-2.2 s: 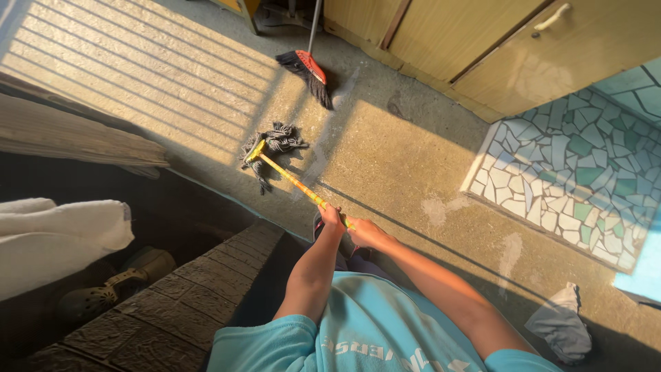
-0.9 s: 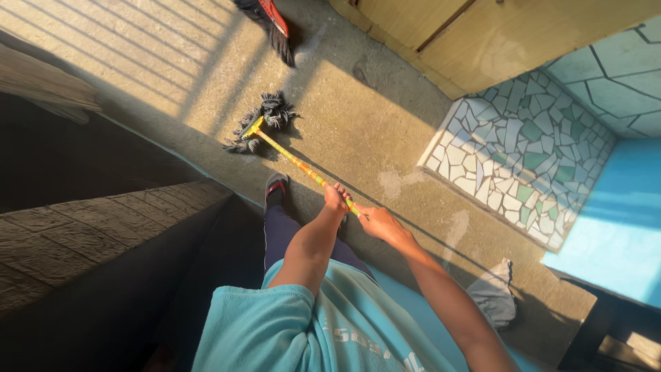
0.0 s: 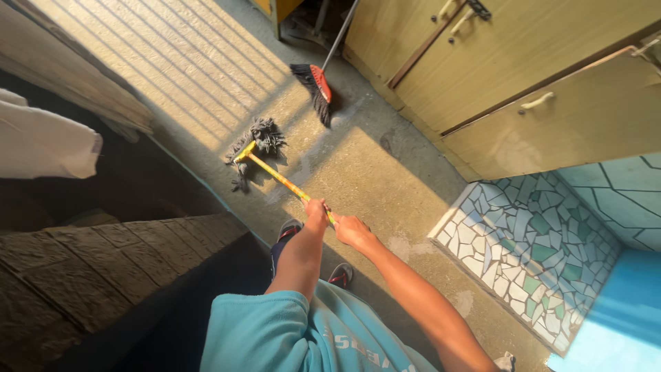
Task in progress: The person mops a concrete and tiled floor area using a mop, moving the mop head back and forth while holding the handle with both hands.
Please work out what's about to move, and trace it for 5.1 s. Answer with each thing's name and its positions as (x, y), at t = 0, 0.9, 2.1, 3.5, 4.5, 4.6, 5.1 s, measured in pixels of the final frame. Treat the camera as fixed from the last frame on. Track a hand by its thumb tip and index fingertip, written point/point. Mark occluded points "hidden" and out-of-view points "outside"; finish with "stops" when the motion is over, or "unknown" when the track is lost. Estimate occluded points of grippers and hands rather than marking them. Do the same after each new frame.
string mop with yellow handle: (277, 176) (286, 171) (345, 212) (308, 199) (278, 182) (267, 171) (276, 185)
left hand: (310, 194)/(306, 192) (316, 193)/(312, 189) (372, 237)/(369, 238) (344, 226)/(343, 227) (322, 213)/(318, 198) (310, 203)/(308, 188) (335, 226)/(331, 212)
right hand: (337, 225)/(332, 216) (339, 226)/(334, 213) (393, 295)/(390, 269) (377, 258)/(365, 237) (339, 229)/(327, 217) (326, 219)/(318, 209) (354, 248)/(339, 227)

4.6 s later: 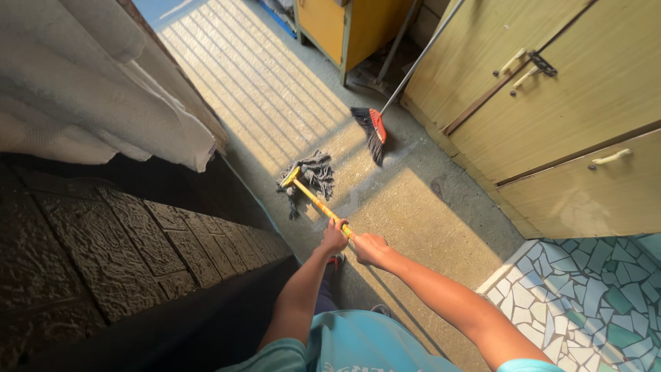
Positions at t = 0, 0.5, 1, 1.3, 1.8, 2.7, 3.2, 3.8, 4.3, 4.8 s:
string mop with yellow handle: (313, 198) (319, 213) (356, 238) (335, 230) (362, 232) (350, 207) (344, 209) (399, 261) (368, 236) (396, 254)
left hand: (350, 233)/(349, 219) (371, 260)/(368, 245) (396, 287)/(395, 273) (373, 271)/(370, 253) (412, 295)/(401, 265) (382, 266)/(388, 251) (382, 260)/(380, 231) (442, 330)/(440, 310) (394, 276)/(396, 257) (432, 299)/(429, 279)
right hand: (364, 251)/(356, 240) (389, 285)/(376, 261) (417, 318)/(412, 296) (386, 297)/(376, 277) (423, 308)/(422, 291) (389, 277)/(393, 277) (392, 269)/(394, 269) (458, 348)/(459, 355) (401, 298)/(411, 300) (459, 328)/(466, 333)

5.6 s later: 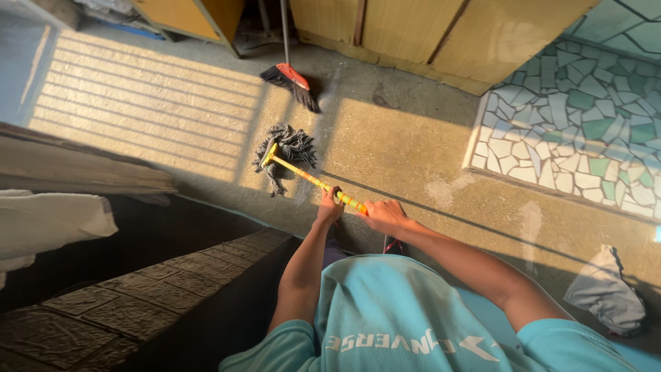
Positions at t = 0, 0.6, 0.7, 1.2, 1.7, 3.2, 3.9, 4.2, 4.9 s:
string mop with yellow handle: (301, 173) (296, 170) (301, 167) (293, 150) (329, 180) (291, 160) (342, 162) (398, 174) (391, 168)
left hand: (346, 199)/(342, 186) (327, 171)/(340, 175) (344, 171)/(347, 176) (337, 165)/(338, 173) (368, 182)/(368, 192) (334, 199)/(334, 175) (395, 210)/(389, 177) (431, 213)/(434, 190) (427, 202)/(432, 181)
right hand: (358, 215)/(371, 212) (365, 208)/(372, 205) (374, 204)/(379, 200) (374, 211)/(380, 206) (399, 214)/(405, 212) (350, 201)/(343, 189) (409, 205)/(398, 190) (456, 227)/(440, 207) (462, 209)/(448, 197)

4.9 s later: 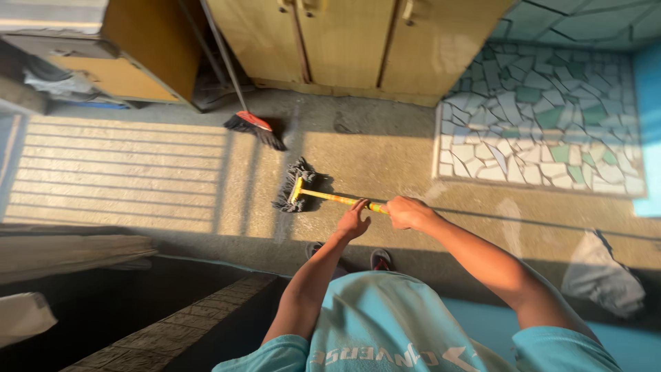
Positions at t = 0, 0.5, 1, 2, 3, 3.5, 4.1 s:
string mop with yellow handle: (326, 196) (296, 189) (246, 210) (369, 195) (312, 199) (316, 203) (310, 218)
left hand: (370, 217)/(369, 197) (351, 205)/(346, 194) (298, 221)/(290, 203) (399, 176)/(404, 179) (341, 189)/(352, 184) (351, 190)/(359, 186) (345, 208)/(331, 217)
right hand: (396, 216)/(382, 209) (363, 209)/(350, 200) (311, 213)/(309, 210) (458, 181)/(444, 175) (401, 190)/(390, 181) (400, 189)/(390, 184) (395, 218)/(376, 210)

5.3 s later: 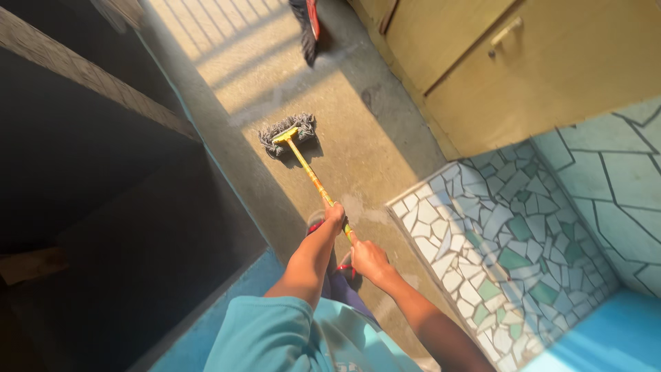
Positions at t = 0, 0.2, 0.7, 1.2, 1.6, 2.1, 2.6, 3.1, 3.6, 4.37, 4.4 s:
string mop with yellow handle: (309, 172) (290, 150) (261, 135) (299, 202) (353, 264) (411, 300) (426, 303) (401, 286) (327, 225) (322, 198) (323, 200)
left hand: (338, 199)/(324, 192) (315, 173)/(305, 168) (284, 158)/(279, 156) (323, 223)/(314, 218) (381, 277)/(376, 280) (416, 320)/(426, 306) (427, 327)/(431, 314) (417, 323)/(419, 310) (357, 268)/(358, 243) (350, 217)/(353, 219) (352, 218)/(356, 220)
right hand: (353, 246)/(352, 229) (333, 224)/(331, 204) (313, 207)/(309, 187) (345, 289)/(344, 263) (397, 340)/(399, 324) (461, 368)/(460, 351) outside/(475, 370) (452, 366)/(451, 354) (366, 282)/(368, 275) (378, 263)/(379, 255) (380, 265)/(381, 255)

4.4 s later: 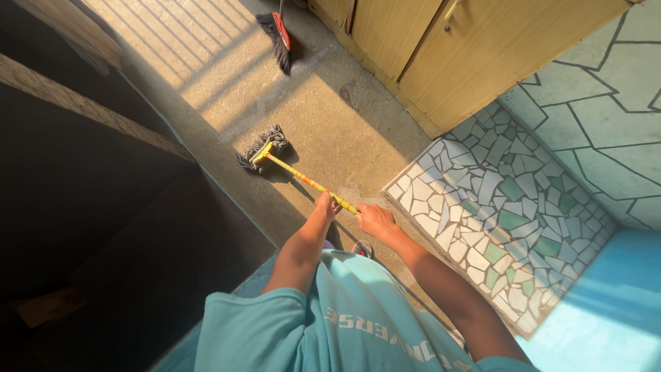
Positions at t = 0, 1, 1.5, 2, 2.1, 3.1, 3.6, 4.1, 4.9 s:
string mop with yellow handle: (295, 174) (265, 152) (318, 162) (293, 134) (280, 136) (271, 144) (337, 184) (414, 232) (358, 221)
left hand: (328, 187)/(333, 190) (304, 170)/(304, 167) (360, 181)/(360, 186) (340, 161)/(341, 168) (323, 156)/(325, 162) (315, 162)/(317, 172) (375, 206)/(376, 215) (436, 260)/(430, 268) (377, 236)/(373, 243)
right hand: (357, 218)/(357, 211) (321, 199)/(319, 182) (377, 207)/(378, 195) (354, 183)/(355, 172) (332, 180)/(333, 168) (323, 187)/(321, 174) (402, 251)/(402, 235) (466, 323)/(466, 308) (414, 285)/(410, 270)

